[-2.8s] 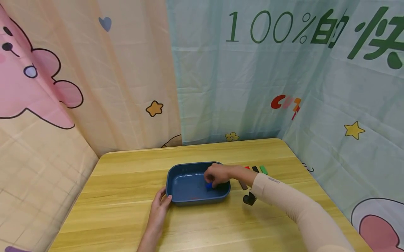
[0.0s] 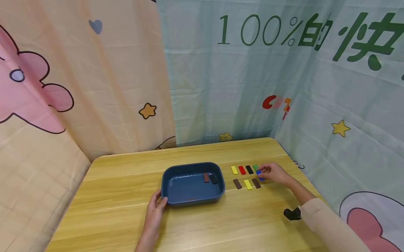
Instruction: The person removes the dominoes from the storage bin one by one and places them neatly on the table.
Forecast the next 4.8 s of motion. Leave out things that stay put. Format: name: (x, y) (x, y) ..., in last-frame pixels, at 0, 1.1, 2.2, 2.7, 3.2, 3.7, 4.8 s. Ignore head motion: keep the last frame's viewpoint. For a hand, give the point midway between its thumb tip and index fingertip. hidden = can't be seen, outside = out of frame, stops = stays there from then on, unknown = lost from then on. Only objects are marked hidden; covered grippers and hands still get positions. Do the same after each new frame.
blue domino: (259, 175) (264, 182) stops
brown domino: (206, 177) (206, 177) (206, 177) (206, 177) hidden hidden (207, 162)
right hand: (257, 174) (254, 170) (231, 163) (212, 166) (201, 175) (202, 180) (204, 166)

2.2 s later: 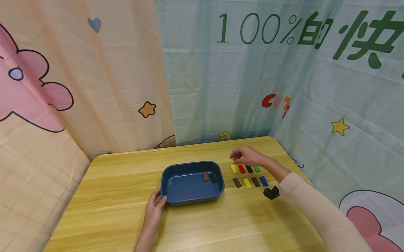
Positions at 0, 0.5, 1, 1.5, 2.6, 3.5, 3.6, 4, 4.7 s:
brown domino: (205, 176) (205, 176) hidden hidden (206, 161) (228, 169) (230, 170) (240, 182) (243, 192)
right hand: (231, 162) (212, 165) (201, 174) (201, 179) (204, 165) (227, 169) (228, 170) (238, 181) (242, 191)

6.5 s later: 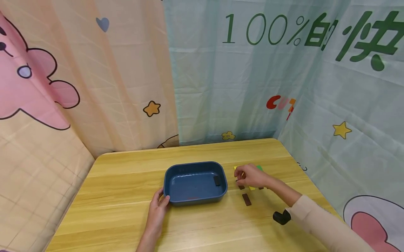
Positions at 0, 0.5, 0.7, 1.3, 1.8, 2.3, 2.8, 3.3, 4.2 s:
black domino: (217, 181) (217, 181) (217, 181) hidden hidden hidden hidden (207, 177) (226, 171)
right hand: (235, 182) (225, 173) (218, 171) (211, 178) (210, 180) (213, 180) (214, 180) (208, 181) (222, 171)

